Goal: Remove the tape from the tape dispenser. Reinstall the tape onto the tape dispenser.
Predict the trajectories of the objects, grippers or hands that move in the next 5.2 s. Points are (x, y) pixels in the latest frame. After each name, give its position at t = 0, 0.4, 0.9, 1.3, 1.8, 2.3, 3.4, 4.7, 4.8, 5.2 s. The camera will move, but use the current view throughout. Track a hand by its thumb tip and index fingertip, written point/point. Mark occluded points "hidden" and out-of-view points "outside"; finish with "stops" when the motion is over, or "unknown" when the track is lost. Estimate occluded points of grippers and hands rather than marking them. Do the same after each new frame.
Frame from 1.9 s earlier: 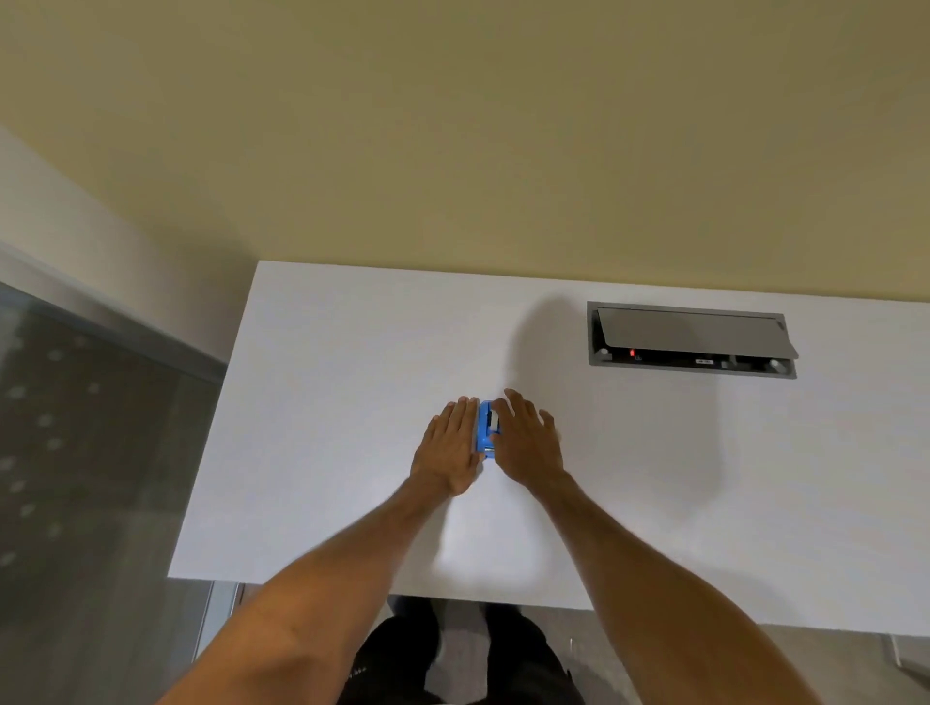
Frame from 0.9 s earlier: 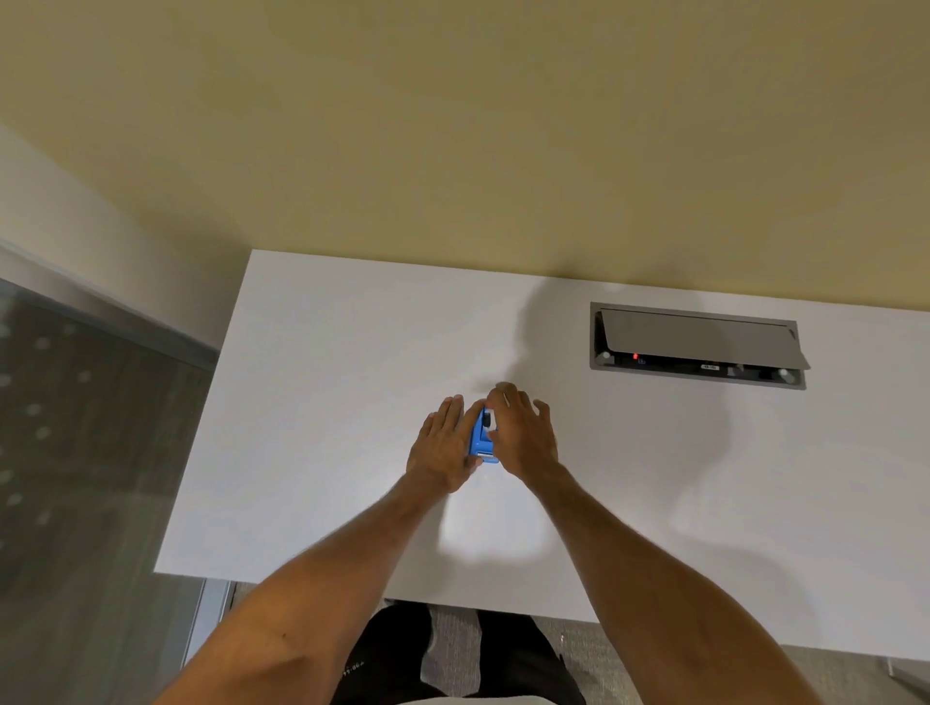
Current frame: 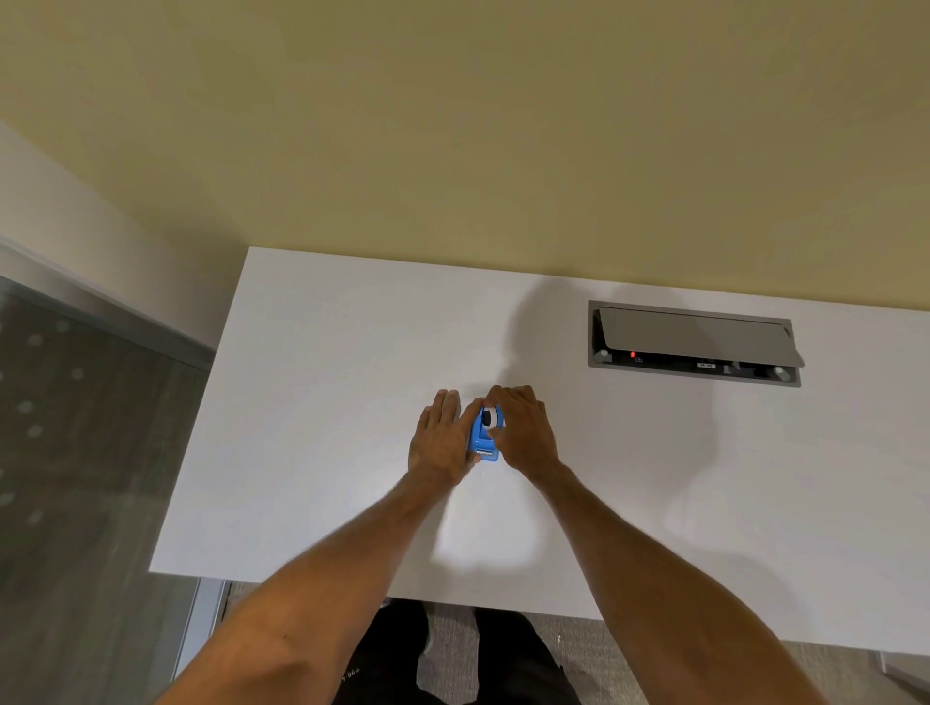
thin white tape roll: (494, 417) (489, 415) (494, 410) (489, 412) (502, 434) (486, 433) (458, 404) hidden hidden (427, 417)
black tape spool: (487, 417) (487, 417) (488, 410) (486, 412) (502, 434) (485, 433) (475, 415) (500, 407) (502, 407) (511, 414)
left hand: (483, 450)/(475, 396) (481, 452)/(473, 396) (482, 453)/(473, 394) (474, 411)/(488, 420) (497, 431)/(507, 434) (480, 432)/(499, 440) (466, 408)/(456, 410) (458, 418)/(466, 387) (469, 419)/(481, 390) (497, 414)/(510, 412)
right hand: (491, 426)/(492, 406) (487, 425)/(491, 402) (493, 414)/(496, 396) (493, 424)/(499, 402) (510, 455)/(512, 420) (488, 453)/(493, 426) (487, 431)/(477, 414) (509, 415)/(506, 405) (513, 415)/(509, 405) (521, 420)/(520, 418)

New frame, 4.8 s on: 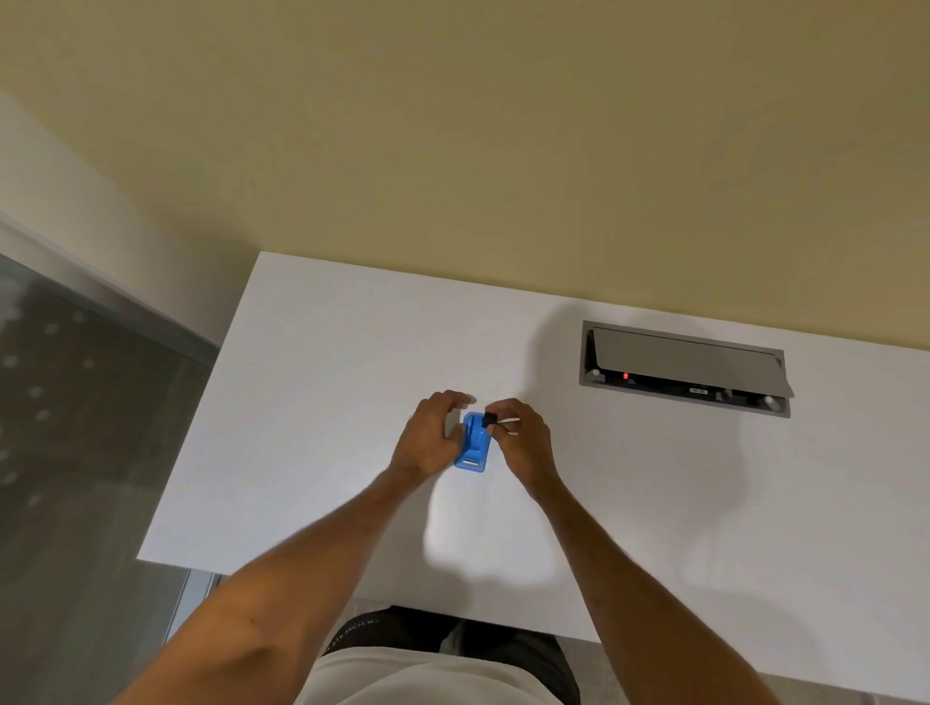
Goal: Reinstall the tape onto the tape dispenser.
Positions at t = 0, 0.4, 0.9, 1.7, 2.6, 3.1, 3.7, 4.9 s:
black tape spool: (490, 419) (497, 427) (494, 429) (483, 430) (498, 434) (503, 443) (501, 445) (493, 447)
thicker clear tape roll: hidden hidden (530, 458) (528, 453) (514, 446) (514, 453) (504, 449) (497, 452)
left hand: (456, 428)/(470, 401) (482, 425)/(495, 424) (484, 422)/(492, 426) (477, 430)/(485, 428) (487, 434)/(500, 428) (492, 445)/(502, 433) (490, 439)/(502, 432) (490, 447)/(492, 443)
right hand: (499, 427)/(496, 417) (506, 433)/(506, 431) (542, 454)/(545, 446) (519, 460)/(539, 439) (508, 456)/(515, 442) (500, 459)/(517, 449) (492, 460)/(515, 441) (484, 459)/(506, 439)

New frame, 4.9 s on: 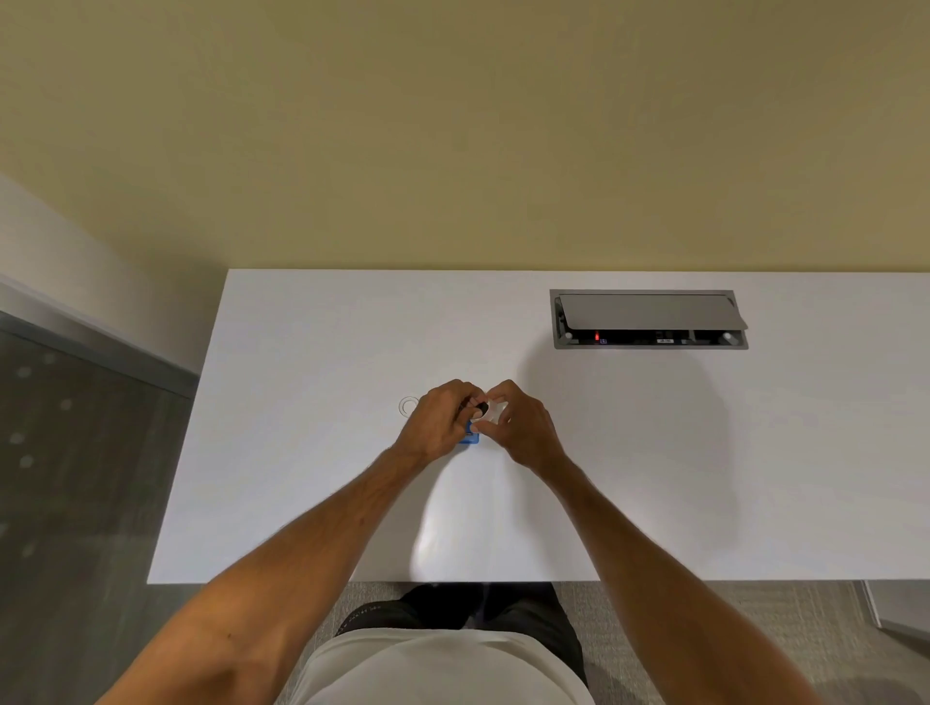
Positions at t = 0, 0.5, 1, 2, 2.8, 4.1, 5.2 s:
black tape spool: (482, 408) (484, 405) (465, 400) stops
thicker clear tape roll: (487, 411) (488, 407) (470, 401) (465, 397) stops
left hand: (479, 407)/(480, 405) (482, 401)/(480, 404) (451, 395)/(460, 394) (461, 435)/(455, 392) (460, 431)/(461, 399) (463, 409)/(462, 390) (466, 408)/(463, 387)
right hand: (476, 421)/(493, 401) (477, 416)/(491, 395) (466, 415)/(476, 393) (468, 404)/(470, 386) (460, 405)/(470, 381) (460, 394)/(470, 383) (462, 392)/(474, 388)

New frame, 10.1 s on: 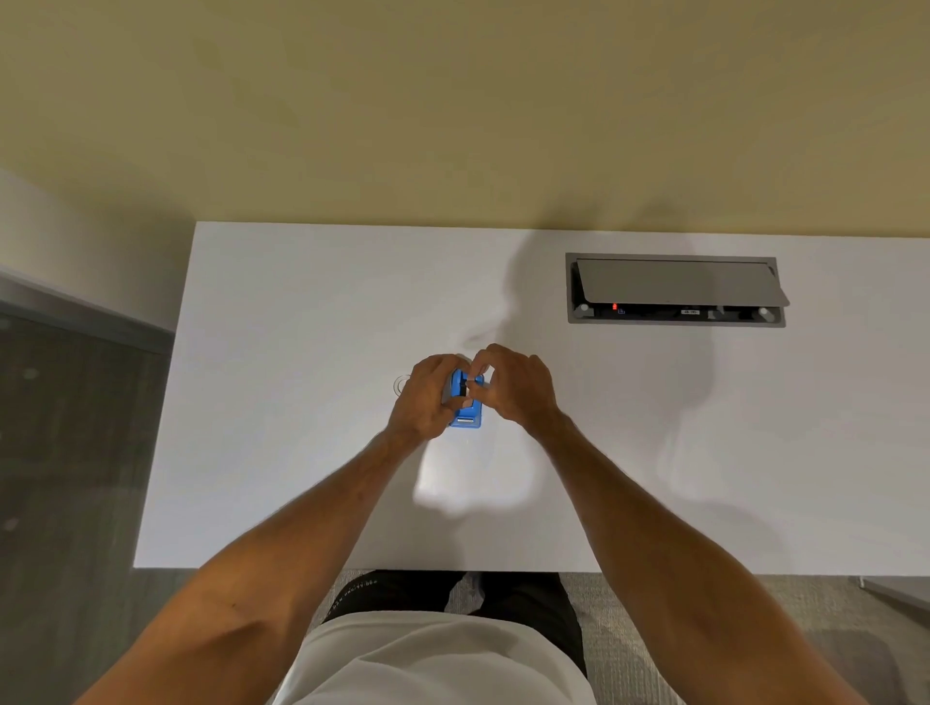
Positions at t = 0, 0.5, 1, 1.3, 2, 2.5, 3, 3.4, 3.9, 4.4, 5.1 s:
left hand: (469, 397)/(466, 373) (471, 396)/(466, 372) (468, 399)/(464, 370) (471, 397)/(463, 371) (471, 397)/(463, 368) (472, 397)/(463, 370) (472, 398)/(463, 369) (474, 397)/(463, 372) (457, 408)/(463, 378) (470, 424)/(458, 371) (470, 422)/(454, 368)
right hand: (468, 379)/(479, 368) (470, 375)/(481, 368) (468, 372)/(479, 364) (468, 374)/(478, 368) (471, 370)/(479, 369) (470, 380)/(477, 369) (472, 367)/(482, 369) (473, 383)/(480, 372) (468, 398)/(475, 369) (465, 391)/(477, 364) (465, 388)/(477, 363)

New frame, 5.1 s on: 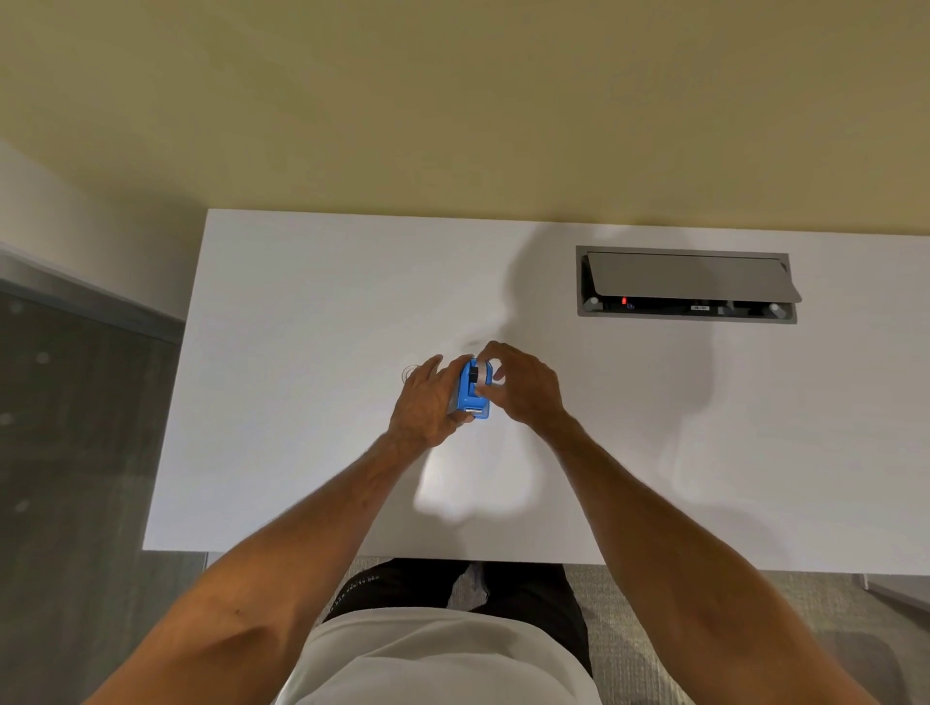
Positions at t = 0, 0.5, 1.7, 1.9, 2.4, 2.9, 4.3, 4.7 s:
left hand: (479, 412)/(464, 358) (476, 413)/(463, 359) (469, 376)/(472, 371) (465, 372)/(470, 368) (460, 400)/(462, 360) (487, 406)/(483, 371) (469, 404)/(462, 361) (470, 404)/(464, 360)
right hand: (475, 377)/(487, 353) (474, 378)/(486, 354) (493, 377)/(494, 356) (475, 377)/(491, 381) (482, 394)/(490, 364) (477, 383)/(487, 358) stops

